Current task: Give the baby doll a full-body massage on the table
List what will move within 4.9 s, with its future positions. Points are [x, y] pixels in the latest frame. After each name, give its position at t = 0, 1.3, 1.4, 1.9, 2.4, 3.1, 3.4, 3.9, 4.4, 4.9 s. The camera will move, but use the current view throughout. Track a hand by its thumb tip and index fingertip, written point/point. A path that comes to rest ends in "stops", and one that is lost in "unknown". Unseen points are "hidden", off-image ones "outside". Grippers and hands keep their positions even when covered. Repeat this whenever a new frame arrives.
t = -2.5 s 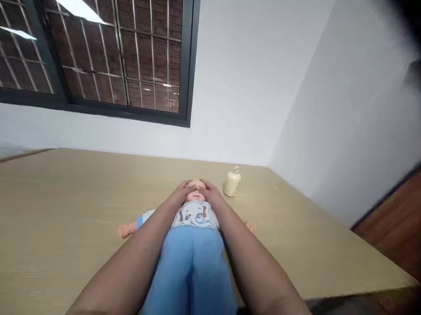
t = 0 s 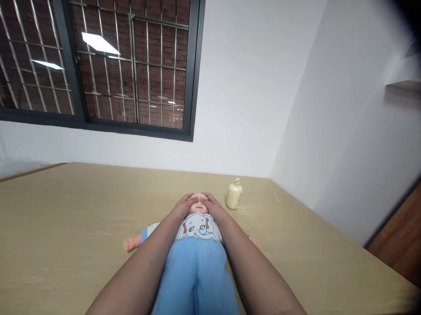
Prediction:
left hand: [199, 197]/[198, 195] [198, 199]/[197, 194] [199, 198]/[197, 194] [197, 199]/[198, 194] [199, 199]/[197, 195] [194, 198]/[195, 193] [199, 198]/[197, 194] [197, 198]/[197, 195] [197, 199]/[197, 194] [199, 209]/[197, 192]
right hand: [201, 198]/[201, 194] [202, 200]/[203, 192] [202, 200]/[203, 193] [204, 198]/[203, 193] [202, 200]/[203, 193] [204, 200]/[203, 193] [202, 200]/[202, 193] [204, 198]/[203, 193] [204, 201]/[203, 192] [200, 210]/[204, 192]

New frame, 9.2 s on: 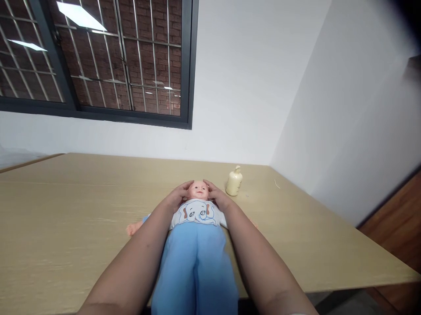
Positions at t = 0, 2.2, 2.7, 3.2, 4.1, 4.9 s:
baby doll in white top and blue pants: [198, 232] hidden [194, 233] [194, 234] [197, 232] [195, 212]

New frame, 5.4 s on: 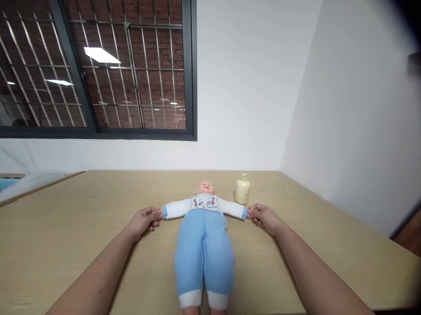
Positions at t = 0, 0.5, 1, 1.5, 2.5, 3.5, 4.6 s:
right hand: [247, 210]/[250, 212] [250, 209]/[247, 204] [245, 210]/[250, 212] [250, 212]/[247, 207] [248, 214]/[249, 209] stops

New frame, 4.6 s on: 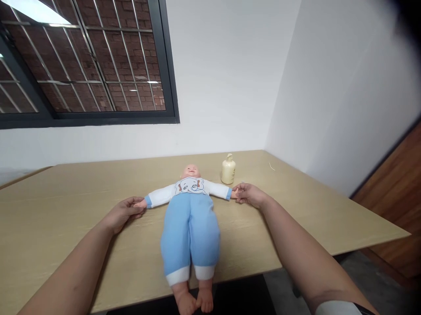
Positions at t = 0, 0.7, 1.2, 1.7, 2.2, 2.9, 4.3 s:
left hand: [145, 208]/[145, 202] [145, 202]/[145, 201] [148, 204]/[147, 202] [145, 203]/[147, 202] [148, 210]/[149, 202] [173, 186]/[167, 176] [152, 183]/[164, 180]
right hand: [234, 194]/[234, 190] [235, 188]/[235, 190] [231, 193]/[235, 192] [235, 189]/[235, 190] [231, 196]/[232, 193] [210, 178]/[210, 174] [219, 177]/[213, 176]

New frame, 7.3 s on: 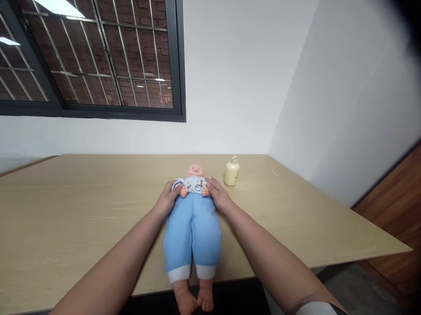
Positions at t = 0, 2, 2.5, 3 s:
right hand: [208, 183]/[205, 179] [216, 180]/[208, 179] [199, 192]/[202, 184] [239, 174]/[228, 177]

